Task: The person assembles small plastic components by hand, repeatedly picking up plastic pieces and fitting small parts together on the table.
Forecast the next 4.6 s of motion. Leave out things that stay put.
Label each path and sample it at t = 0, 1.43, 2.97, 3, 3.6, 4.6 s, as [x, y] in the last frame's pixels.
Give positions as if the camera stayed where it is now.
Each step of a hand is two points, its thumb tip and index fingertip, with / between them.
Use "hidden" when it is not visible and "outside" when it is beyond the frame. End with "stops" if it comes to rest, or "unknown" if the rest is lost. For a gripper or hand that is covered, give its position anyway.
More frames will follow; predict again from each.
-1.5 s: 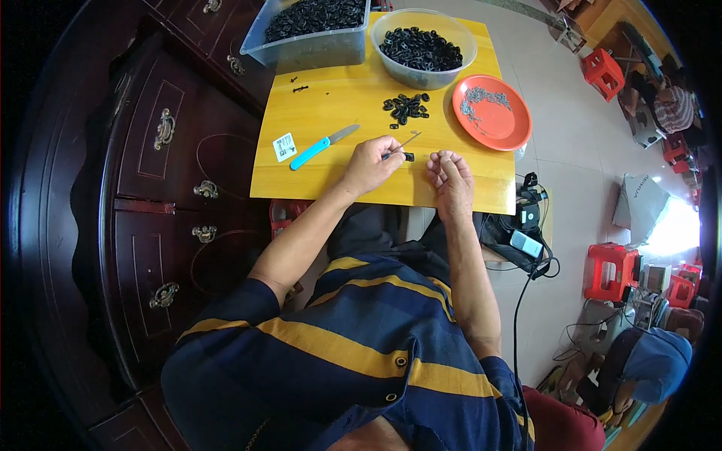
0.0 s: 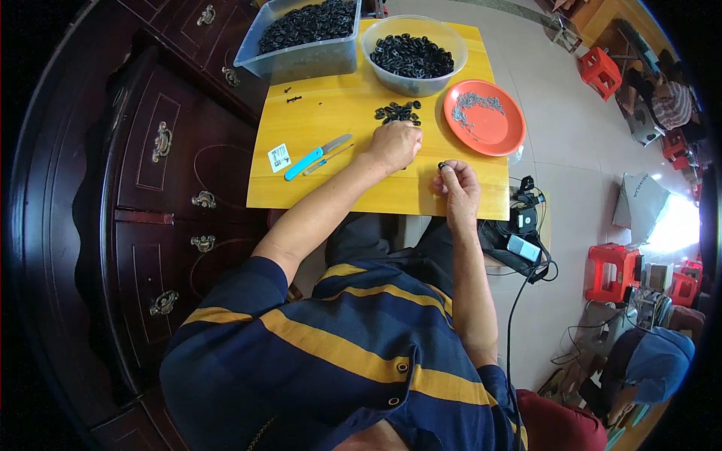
black oval plastic piece: [442, 166] hidden [428, 184] [428, 184] [429, 181] [453, 178]
left hand: [419, 145]/[415, 144] [377, 172]/[380, 170] [419, 180]/[423, 169] [419, 180]/[424, 169] [423, 180]/[429, 169] [429, 166]/[427, 162]
right hand: [445, 167]/[445, 165] [410, 168]/[416, 165] [430, 185]/[430, 181] [430, 185]/[430, 182] [431, 184]/[431, 182] [455, 181]/[458, 176]

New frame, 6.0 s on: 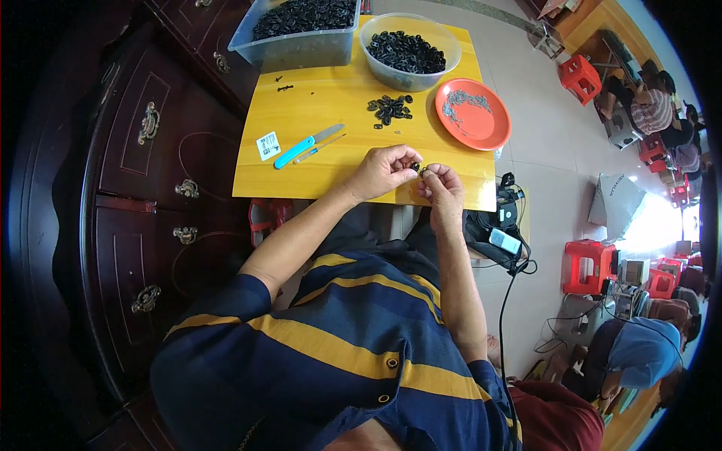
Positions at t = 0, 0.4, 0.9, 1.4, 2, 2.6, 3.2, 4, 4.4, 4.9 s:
black oval plastic piece: [423, 173] [421, 172] [417, 171] [418, 170] [418, 171] [420, 168] [421, 169] [397, 159] hidden hidden
black oval plastic piece: [415, 166] [416, 167] [416, 168] [416, 166] [417, 168] [420, 166] [419, 166] [395, 157] hidden hidden
left hand: [413, 174]/[417, 162] [414, 174]/[418, 163] [415, 179]/[423, 164] [418, 175]/[421, 158] [419, 176]/[421, 163] [420, 172]/[423, 162] [420, 173]/[423, 161] [394, 157]/[398, 153] [327, 34]/[326, 19] [399, 110]/[401, 105]
right hand: [427, 172]/[430, 169] [425, 172]/[426, 169] [423, 170]/[417, 169] [428, 166]/[423, 166] [428, 168]/[422, 174] [430, 166]/[425, 170] [429, 164]/[423, 171] [414, 165]/[410, 171] [411, 166]/[407, 174] [407, 167]/[403, 174]

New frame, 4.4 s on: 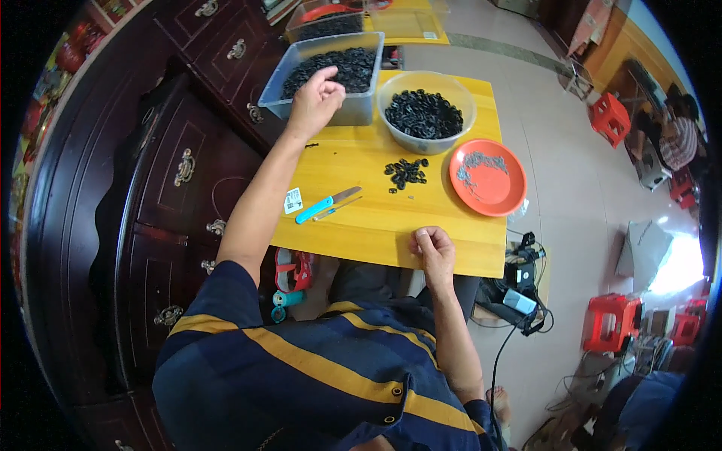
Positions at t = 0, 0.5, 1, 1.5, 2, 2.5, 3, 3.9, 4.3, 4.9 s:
black oval plastic piece: hidden hidden hidden [427, 192] [415, 236] [426, 229] [427, 234] [424, 234] hidden hidden
tiny metal spring: [411, 196] [411, 196] [411, 196] hidden hidden hidden hidden hidden hidden [411, 224]
left hand: [345, 98]/[344, 82] [415, 173]/[418, 167] [420, 174]/[417, 173] [423, 191]/[420, 188] [410, 235]/[412, 229] [409, 204]/[412, 194] [411, 203]/[414, 194] [408, 198]/[404, 196] [407, 215]/[403, 213] [407, 226]/[405, 223]
right hand: [422, 230]/[418, 238] [418, 231]/[414, 237] [417, 230]/[412, 235] [425, 224]/[420, 227] [420, 230]/[418, 230] [429, 230]/[428, 225] [430, 234]/[429, 229] [429, 236]/[428, 231] [421, 222]/[417, 228] [417, 222]/[413, 229]

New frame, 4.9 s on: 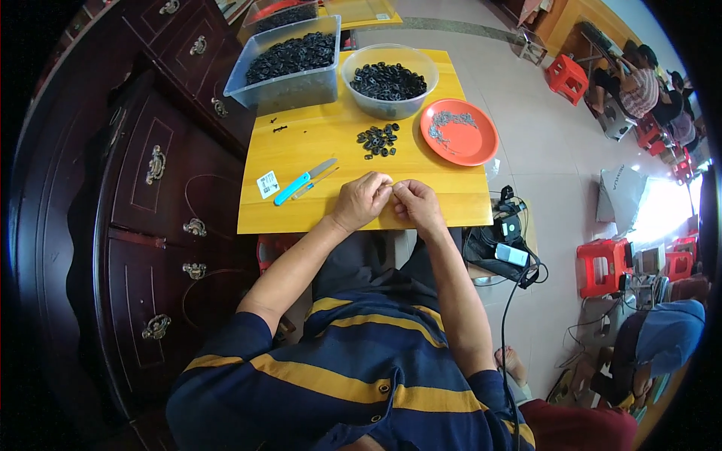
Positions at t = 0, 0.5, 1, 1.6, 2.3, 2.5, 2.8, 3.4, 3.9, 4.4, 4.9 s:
tiny metal spring: [391, 185] hidden hidden hidden hidden hidden hidden [406, 180] [406, 180] [405, 180] hidden
left hand: [388, 189]/[385, 186] [382, 185]/[377, 188] [373, 176]/[373, 182] [378, 181]/[376, 184] [378, 184]/[376, 186] [379, 182]/[377, 185] [388, 183]/[387, 183] [401, 178]/[401, 177] stops
right hand: [397, 185]/[393, 193] [391, 187]/[392, 190] [393, 165]/[398, 167] [407, 147]/[409, 144] [413, 179]/[413, 172] [413, 181]/[412, 177] stops

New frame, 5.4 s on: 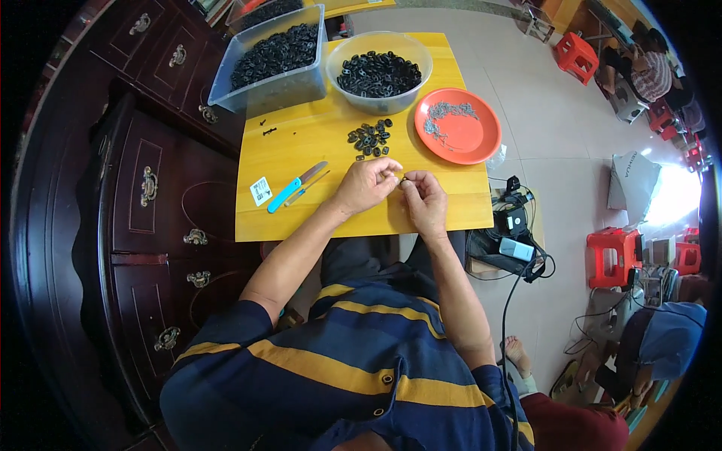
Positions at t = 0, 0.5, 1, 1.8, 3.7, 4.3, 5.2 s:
black oval plastic piece: [405, 179] [409, 177] [408, 177] [409, 179] [407, 193] [402, 198] [403, 199]
black oval plastic piece: [360, 158] [379, 162] [380, 167] [381, 175] [384, 188] [386, 193] [389, 196]
left hand: [394, 180]/[396, 173] [376, 167]/[377, 157] [377, 171]/[376, 164] [385, 182]/[388, 172] [385, 194]/[387, 184] [387, 200]/[391, 187] [393, 202]/[396, 190]
right hand: [406, 183]/[407, 179] [410, 180]/[410, 175] [410, 180]/[411, 174] [410, 182]/[411, 176] [409, 195]/[408, 190] stops

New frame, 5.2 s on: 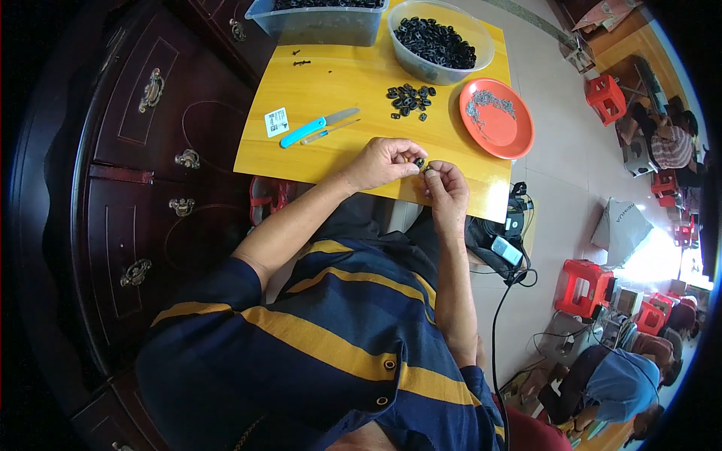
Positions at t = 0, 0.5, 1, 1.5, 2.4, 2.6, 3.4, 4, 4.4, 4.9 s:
black oval plastic piece: [426, 169] [427, 169] [425, 169] [427, 167] [426, 162] [426, 159] [415, 156] hidden hidden hidden
left hand: [417, 170]/[423, 159] [417, 169]/[424, 158] [417, 171]/[426, 163] [424, 177]/[435, 160] [426, 168]/[429, 155] [425, 164]/[428, 154] [411, 158]/[415, 152] [356, 56]/[362, 58] [355, 7]/[358, 2] [414, 117]/[414, 114]
right hand: [430, 171]/[430, 166] [430, 171]/[429, 166] [426, 173]/[425, 167] [435, 167]/[427, 168] [438, 163]/[430, 164] [436, 161]/[429, 163] [427, 161]/[421, 166] [421, 161]/[416, 170] [418, 162]/[413, 168] [414, 163]/[409, 168]

